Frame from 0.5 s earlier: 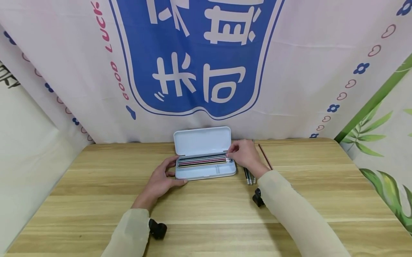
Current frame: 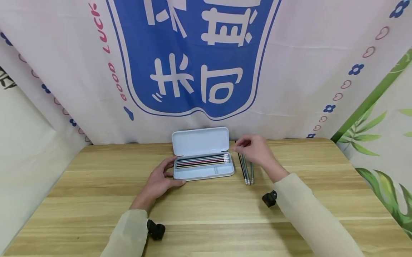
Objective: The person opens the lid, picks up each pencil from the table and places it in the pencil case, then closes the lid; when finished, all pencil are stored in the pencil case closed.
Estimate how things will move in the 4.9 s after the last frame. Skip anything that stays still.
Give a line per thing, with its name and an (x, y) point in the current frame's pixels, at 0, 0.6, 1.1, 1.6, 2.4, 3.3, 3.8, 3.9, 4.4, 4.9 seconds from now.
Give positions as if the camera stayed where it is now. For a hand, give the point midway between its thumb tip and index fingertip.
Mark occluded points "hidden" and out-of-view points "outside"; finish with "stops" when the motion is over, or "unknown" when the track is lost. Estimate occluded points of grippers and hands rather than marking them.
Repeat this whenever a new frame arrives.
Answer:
red pencil: (267, 162) (267, 162) (267, 162) (267, 162) (274, 168) (271, 168) (268, 167) (268, 167) (265, 165) (264, 161)
right hand: (229, 148) (257, 150) (266, 163) (268, 170) (269, 180) (269, 184) (269, 184) (269, 184) (270, 183) (269, 177)

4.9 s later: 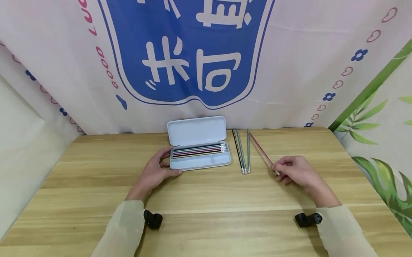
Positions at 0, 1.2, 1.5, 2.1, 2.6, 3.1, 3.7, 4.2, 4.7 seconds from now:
red pencil: (264, 153) (258, 130) (243, 128) (208, 144) (197, 154) stops
right hand: (266, 167) (264, 152) (254, 147) (228, 146) (214, 148) (212, 151) (217, 148) (238, 146) (253, 152)

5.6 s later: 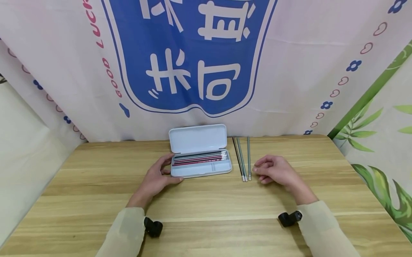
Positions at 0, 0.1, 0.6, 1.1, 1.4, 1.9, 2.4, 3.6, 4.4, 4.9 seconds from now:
teal striped pencil: (249, 158) (249, 158) (249, 158) (253, 159) (258, 161) (258, 163) (258, 163) (258, 150) (220, 149) (202, 156)
right hand: (248, 168) (247, 168) (245, 169) (251, 172) (257, 175) (258, 177) (259, 177) (262, 165) (239, 152) (223, 152)

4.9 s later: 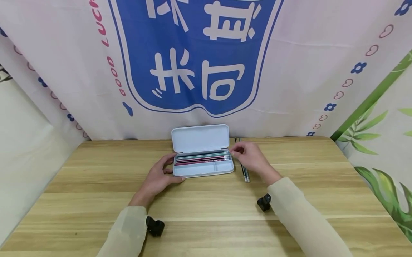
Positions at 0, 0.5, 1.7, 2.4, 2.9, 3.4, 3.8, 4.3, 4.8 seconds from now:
teal striped pencil: (247, 171) (247, 171) (247, 171) (247, 171) (247, 171) (247, 171) (246, 161) (247, 161) (253, 162)
right hand: (226, 152) (220, 155) (216, 157) (227, 149) (241, 152) (242, 164) (240, 166) (241, 167) (248, 171)

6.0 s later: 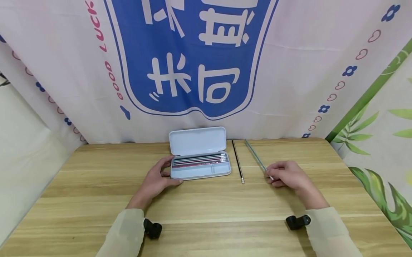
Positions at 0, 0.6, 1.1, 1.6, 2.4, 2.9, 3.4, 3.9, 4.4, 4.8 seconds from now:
teal striped pencil: (259, 160) (232, 140) (206, 152) (198, 159) (197, 161) (198, 161) hidden hidden hidden hidden
right hand: (260, 171) (244, 153) (223, 152) (213, 155) (209, 157) (224, 151) (247, 155) (251, 162) (243, 166) (236, 168)

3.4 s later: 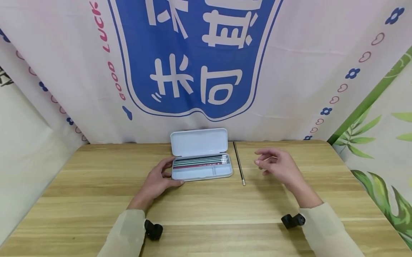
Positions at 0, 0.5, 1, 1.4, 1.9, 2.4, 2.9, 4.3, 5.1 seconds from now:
black and yellow pencil: (239, 163) (239, 163) (239, 163) (240, 164) (247, 165) (254, 167) (260, 154) (200, 157) (200, 158)
right hand: (249, 157) (253, 164) (245, 167) (237, 170) (245, 177) (255, 178) (261, 168) (215, 155) (214, 153)

